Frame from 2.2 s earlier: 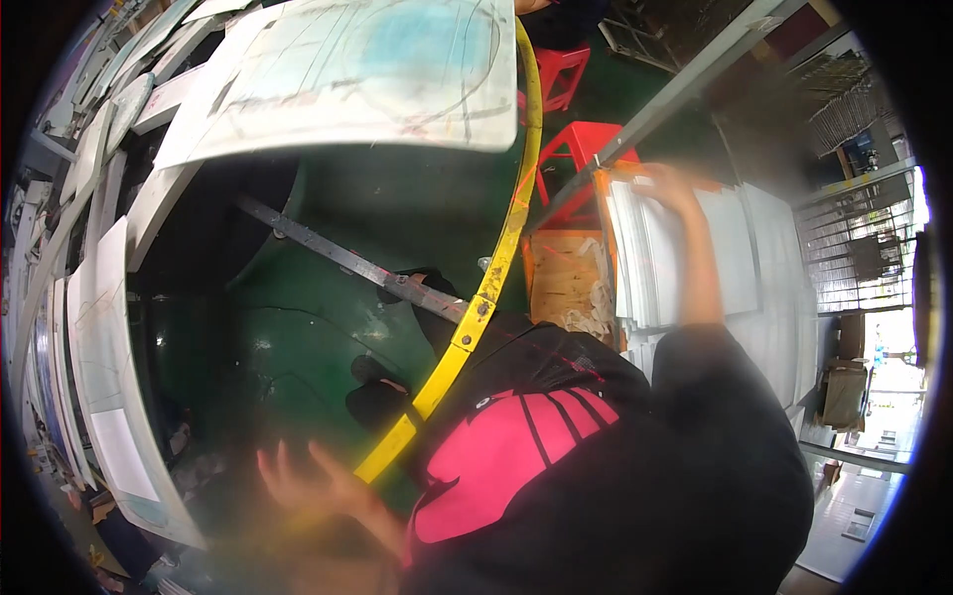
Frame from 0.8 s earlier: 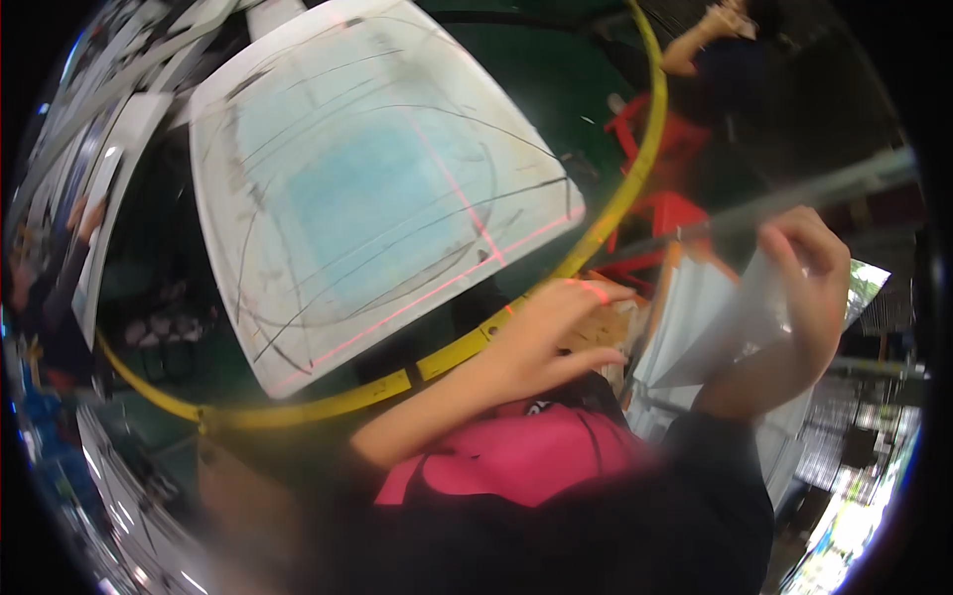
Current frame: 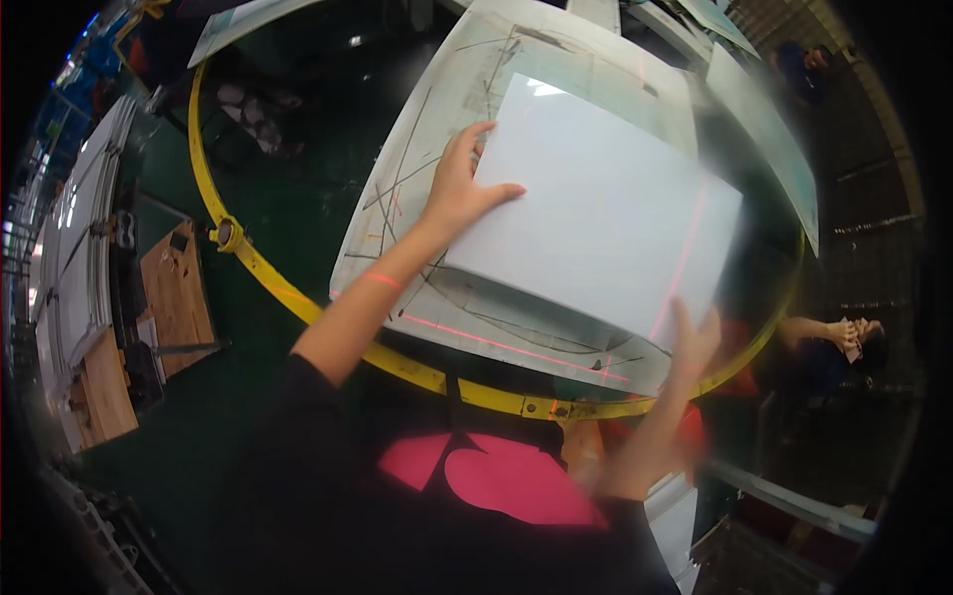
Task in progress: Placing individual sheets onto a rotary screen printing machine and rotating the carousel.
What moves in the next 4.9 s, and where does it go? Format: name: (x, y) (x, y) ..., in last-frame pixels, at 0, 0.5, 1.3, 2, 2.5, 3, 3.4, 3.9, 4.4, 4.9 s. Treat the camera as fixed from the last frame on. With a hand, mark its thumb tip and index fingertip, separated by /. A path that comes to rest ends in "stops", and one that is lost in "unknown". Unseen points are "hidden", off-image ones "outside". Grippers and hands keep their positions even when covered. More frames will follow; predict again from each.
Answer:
glossy white sheet: (599, 208) (552, 204) (547, 202) (552, 201) (550, 200) (550, 200) (542, 200) (549, 201) stops
left hand: (518, 190)/(498, 139) (483, 207)/(484, 164) (484, 225)/(485, 169) unknown
right hand: (679, 300)/(695, 298) (634, 270)/(665, 272) (633, 275)/(663, 278) (632, 268)/(662, 267) (632, 266)/(661, 264) (631, 265)/(661, 265) (630, 268)/(684, 263) unknown

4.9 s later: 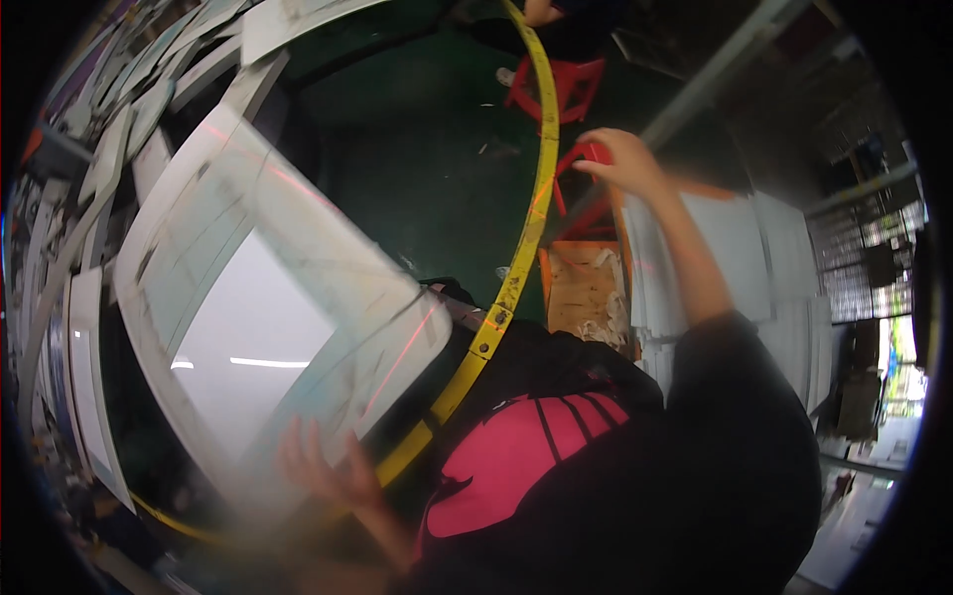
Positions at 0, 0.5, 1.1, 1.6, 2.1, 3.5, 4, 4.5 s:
glossy white sheet: hidden (712, 265) (712, 250) (633, 243) (300, 258) (296, 284) stops
left hand: (340, 431)/(308, 419) (376, 421)/(357, 404) (488, 385)/(487, 360) (653, 293)/(634, 234) (296, 337)/(285, 321) (304, 333)/(269, 317) stops
right hand: (578, 172)/(582, 148) (651, 204)/(654, 188) (690, 174)/(692, 173) (645, 107)/(652, 106) (476, 131)/(495, 78) (387, 196)/(397, 161) stops

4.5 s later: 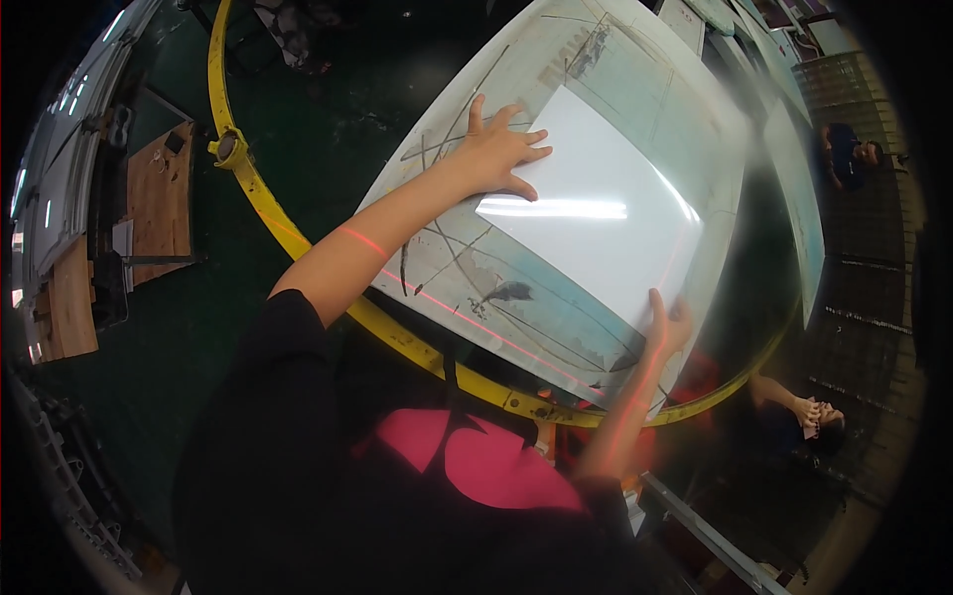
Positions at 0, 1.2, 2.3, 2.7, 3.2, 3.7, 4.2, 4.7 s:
glossy white sheet: (594, 205) (596, 205) (597, 203) (605, 204) (623, 226) (623, 226) hidden hidden
glossy white sheet: hidden hidden hidden hidden hidden (573, 562) (586, 569) (664, 570)
left hand: (530, 204)/(546, 154) (531, 206)/(549, 155) (528, 204)/(544, 153) (525, 201)/(543, 152) (542, 252)/(590, 208) (543, 365)/(571, 347) (558, 420)/(586, 412) (608, 558)/(648, 535)
right hand: (653, 291)/(677, 297) (652, 295)/(676, 300) (648, 292)/(672, 297) (649, 291)/(672, 295) (682, 399)/(696, 397) (620, 511)/(630, 510) (643, 525)/(646, 527) (723, 552)/(716, 558)

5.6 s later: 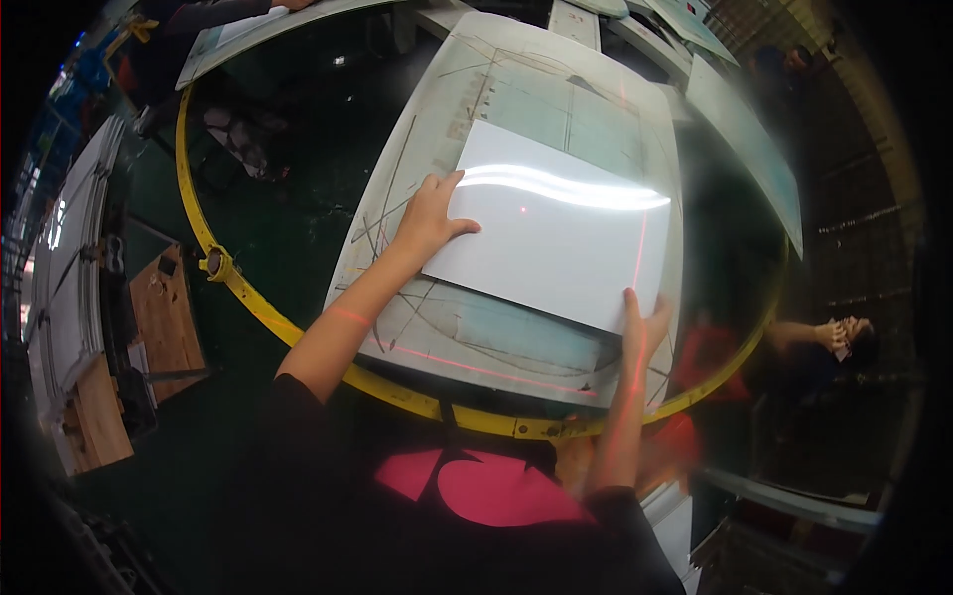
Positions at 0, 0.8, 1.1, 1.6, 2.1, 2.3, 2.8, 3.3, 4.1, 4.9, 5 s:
glossy white sheet: (554, 223) (537, 229) (536, 230) (537, 229) (532, 225) (537, 230) (537, 226) (546, 234) (606, 284) stops
right hand: (631, 291)/(658, 296) (619, 290)/(645, 293) (618, 290)/(644, 293) (619, 289)/(646, 292) (618, 290)/(645, 293) (616, 292)/(644, 294) (614, 291)/(641, 293) (613, 288)/(634, 278) (674, 495)/(685, 494) (686, 503)/(688, 503) (689, 503)/(690, 503)

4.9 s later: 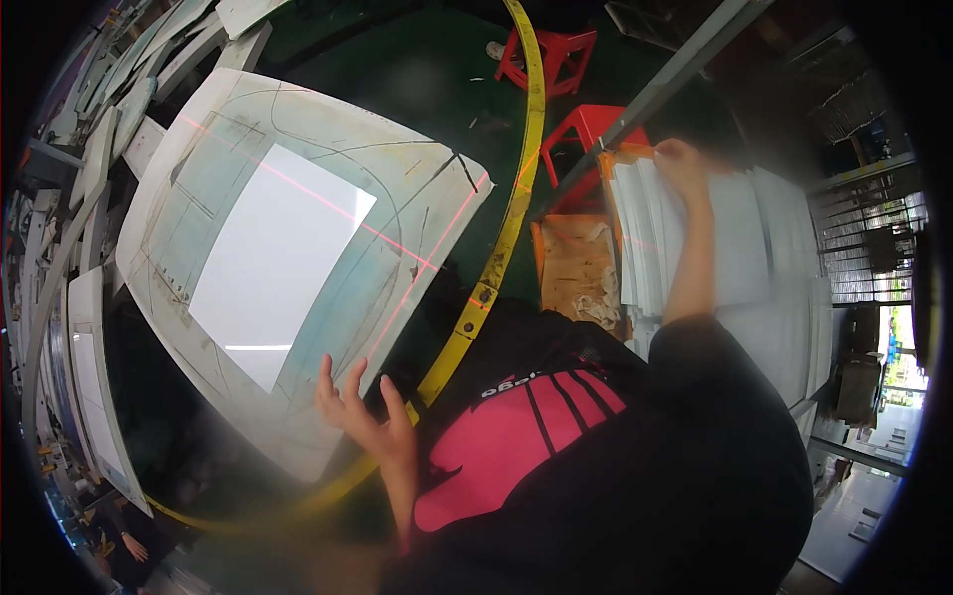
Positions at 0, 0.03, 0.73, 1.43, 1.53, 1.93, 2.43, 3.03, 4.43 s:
glossy white sheet: (712, 241) (713, 241) (746, 198) (453, 255) (389, 238) (355, 178) (320, 209) stops
left hand: (380, 381)/(360, 362) (382, 380)/(362, 360) (518, 323)/(525, 291) (467, 321)/(464, 302) (404, 326)/(404, 313) (301, 288)/(290, 286) (314, 293)/(272, 286) (310, 293)/(281, 284) (311, 290)/(280, 278)
right hand: (656, 156)/(658, 152) (658, 153)/(660, 150) (768, 113)/(756, 117) (327, 386)/outside (444, 196)/outside (477, 103)/(486, 71) (397, 146)/(404, 110) stops

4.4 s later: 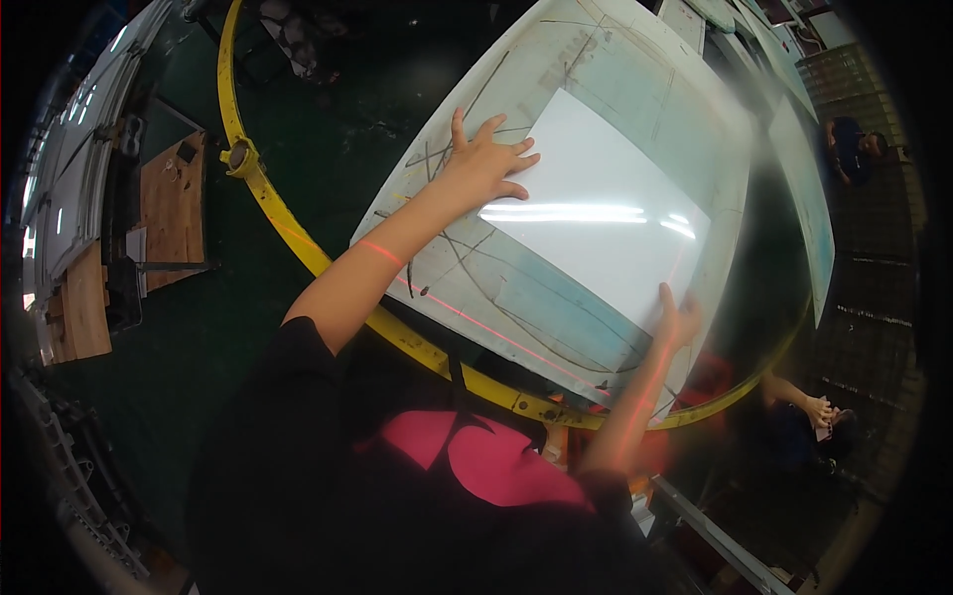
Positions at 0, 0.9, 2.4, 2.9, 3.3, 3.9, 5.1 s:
glossy white sheet: (599, 208) (599, 204) (661, 296) stops
glossy white sheet: hidden hidden (585, 561) (586, 559) (587, 561) (598, 568) (707, 389)
left hand: (523, 201)/(536, 160) (520, 200)/(532, 161) (529, 374)/(545, 354) (522, 398)/(537, 384) (519, 401)/(534, 388) (534, 419)/(552, 421) (620, 360)/(623, 338)
right hand: (661, 286)/(686, 292) (658, 284)/(682, 289) (634, 510)/(642, 512) (635, 510)/(643, 509) (635, 512)/(643, 512) (674, 534)/(660, 533) (712, 455)/(733, 452)

